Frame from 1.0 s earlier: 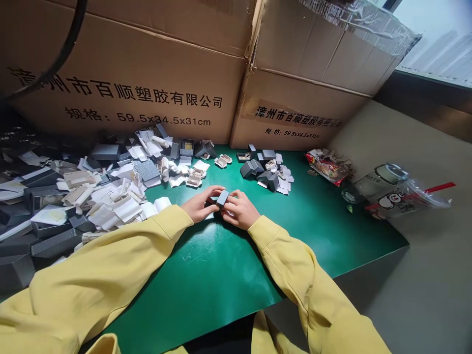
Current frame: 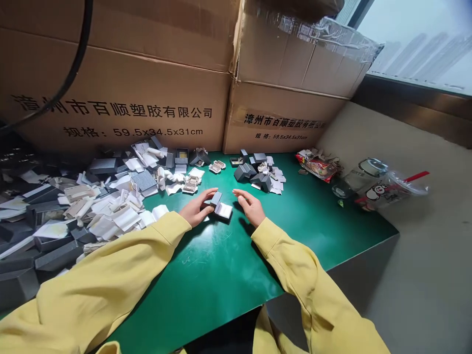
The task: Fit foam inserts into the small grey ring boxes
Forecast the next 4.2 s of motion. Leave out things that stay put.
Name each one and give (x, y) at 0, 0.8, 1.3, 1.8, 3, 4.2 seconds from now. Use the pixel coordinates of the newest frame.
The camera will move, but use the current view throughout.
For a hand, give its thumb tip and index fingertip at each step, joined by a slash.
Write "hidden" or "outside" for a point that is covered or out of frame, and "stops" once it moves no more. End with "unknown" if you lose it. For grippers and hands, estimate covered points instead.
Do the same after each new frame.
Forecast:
small grey ring box: (220, 207) (216, 198) (215, 198) (217, 198) (220, 196) (223, 199)
white foam ring insert: (225, 209) (220, 202) (219, 199) (222, 197) (225, 206) hidden
left hand: (215, 208)/(219, 190) (211, 205)/(218, 195) (206, 203)/(213, 193) (209, 205)/(217, 195) (221, 197)/(218, 185) (223, 190)/(227, 185)
right hand: (237, 199)/(230, 195) (220, 194)/(217, 196) (220, 198)/(218, 196) (216, 201)/(218, 192) (222, 194)/(221, 200) (231, 188)/(228, 183)

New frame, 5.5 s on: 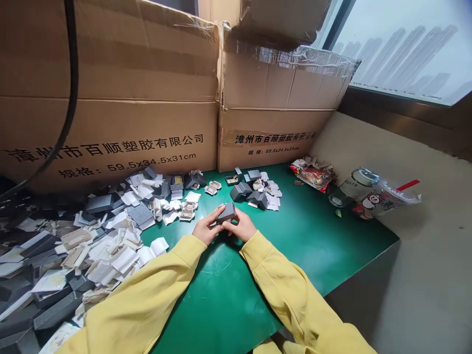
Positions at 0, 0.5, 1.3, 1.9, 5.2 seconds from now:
small grey ring box: hidden hidden hidden (151, 233) (177, 241)
left hand: (226, 226)/(225, 208) (260, 190)/(274, 180) (151, 223)/(149, 211) (165, 234)/(147, 224) (153, 233)/(168, 221)
right hand: (223, 224)/(223, 209) (272, 194)/(273, 185) (209, 248)/(210, 250) (211, 244)/(212, 246) (214, 267)/(208, 266)

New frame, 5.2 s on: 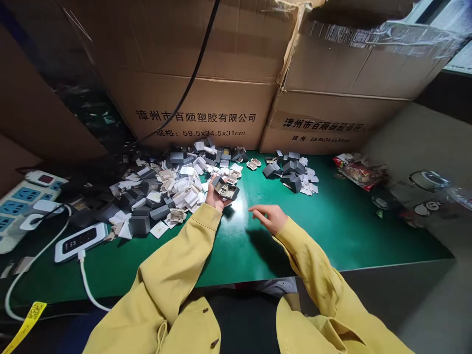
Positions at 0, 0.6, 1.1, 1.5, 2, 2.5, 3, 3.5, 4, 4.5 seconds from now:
small grey ring box: (226, 191) (236, 191) (240, 185) (246, 187) (252, 190) stops
white box lining insert: hidden (235, 168) (256, 186) (259, 184) (253, 188) (252, 190) (251, 191) (252, 190) hidden hidden
left hand: (213, 180)/(221, 176) (229, 180)/(238, 182) (235, 172)/(247, 178) (244, 179)/(249, 178) (250, 184)/(252, 181) (250, 185)/(253, 182) stops
right hand: (254, 212)/(248, 212) (241, 167)/(239, 168) (261, 186)/(260, 181) (266, 183)/(261, 182) (260, 185)/(256, 186) (258, 187)/(254, 187) (259, 187)/(255, 187) (258, 188)/(255, 188) (253, 190)/(253, 191) (252, 190)/(252, 191)

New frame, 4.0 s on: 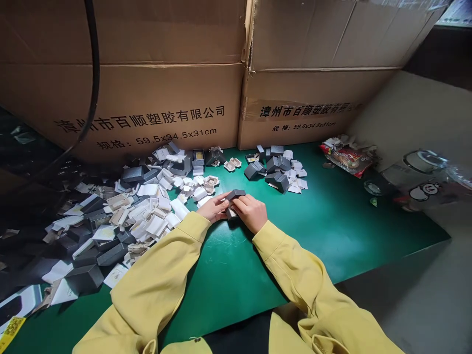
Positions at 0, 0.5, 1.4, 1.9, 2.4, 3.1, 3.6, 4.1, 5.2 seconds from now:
small grey ring box: (235, 202) (234, 200) (231, 201) (221, 204) (198, 207) (198, 206) (140, 212) (166, 206) (214, 197)
white box lining insert: hidden hidden hidden (221, 206) (198, 209) (197, 208) (140, 213) (166, 210) (215, 199)
left hand: (231, 202)/(234, 192) (230, 202)/(233, 192) (228, 201)/(229, 191) (217, 202)/(219, 195) (191, 205)/(195, 198) (189, 205)/(198, 200) (128, 213)/(144, 202) (154, 209)/(168, 198) (210, 194)/(219, 190)
right hand: (232, 204)/(233, 204) (231, 204)/(232, 204) (234, 203)/(231, 200) (244, 197)/(240, 195) (239, 207)/(230, 201) (252, 203)/(243, 204) (187, 207)/(184, 205) (186, 199)/(184, 195) (238, 199)/(244, 184)

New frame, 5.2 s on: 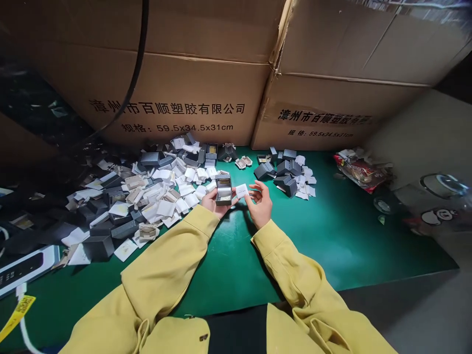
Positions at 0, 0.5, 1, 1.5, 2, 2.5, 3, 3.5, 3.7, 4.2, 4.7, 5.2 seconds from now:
small grey ring box: (223, 191) (230, 195) (238, 197) (240, 200) (239, 201) (240, 205) (237, 208) (196, 200) (193, 196) (202, 196) (214, 192) (215, 194)
white foam lid insert: (241, 191) (245, 189) (242, 192) (240, 200) (240, 201) (241, 200) (239, 201) (195, 191) (191, 188) (202, 190) (213, 185) (216, 187)
white foam ring insert: hidden hidden hidden hidden hidden hidden (215, 198) (215, 198) (215, 197) (219, 196) (224, 192) (225, 194)
left hand: (220, 187)/(229, 185) (225, 190)/(235, 187) (232, 193)/(239, 191) (234, 195)/(238, 193) (233, 196)/(239, 194) (234, 200)/(239, 197) (228, 203)/(241, 197) (189, 195)/(199, 191) (185, 193)/(196, 188) (193, 191)/(202, 184) (206, 187)/(216, 183) (207, 189)/(216, 185)
right hand: (246, 195)/(254, 182) (251, 190)/(248, 187) (251, 193)/(244, 188) (246, 194)/(241, 194) (246, 193)/(243, 192) (245, 194)/(249, 194) (240, 195)/(242, 195) (232, 203)/(228, 206) (217, 200)/(223, 193) (226, 202)/(226, 192) (228, 199)/(227, 189) (226, 201)/(226, 186)

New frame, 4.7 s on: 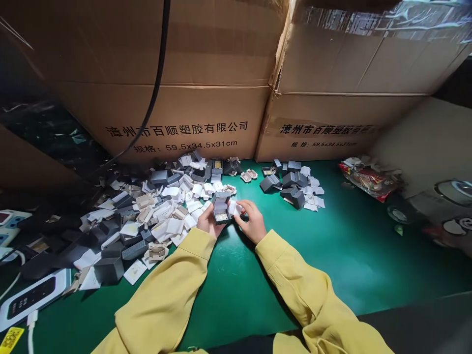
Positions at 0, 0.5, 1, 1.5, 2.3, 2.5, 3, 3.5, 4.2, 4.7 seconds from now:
white foam ring insert: (233, 207) (234, 209) (243, 203) (238, 207) (236, 213) (238, 212) (236, 213) stops
left hand: (214, 203)/(224, 198) (216, 205)/(224, 200) (218, 205)/(222, 197) (227, 210)/(225, 200) (229, 212)/(226, 200) (229, 212)/(227, 200) (229, 212)/(227, 201) (224, 208)/(222, 200) stops
right hand: (237, 214)/(235, 203) (234, 217)/(234, 201) (241, 209)/(244, 198) (236, 213)/(237, 203) (234, 219)/(234, 210) (235, 219)/(237, 207) (235, 218)/(235, 213) (231, 223)/(231, 213) (234, 221)/(229, 217) (238, 216)/(234, 216)

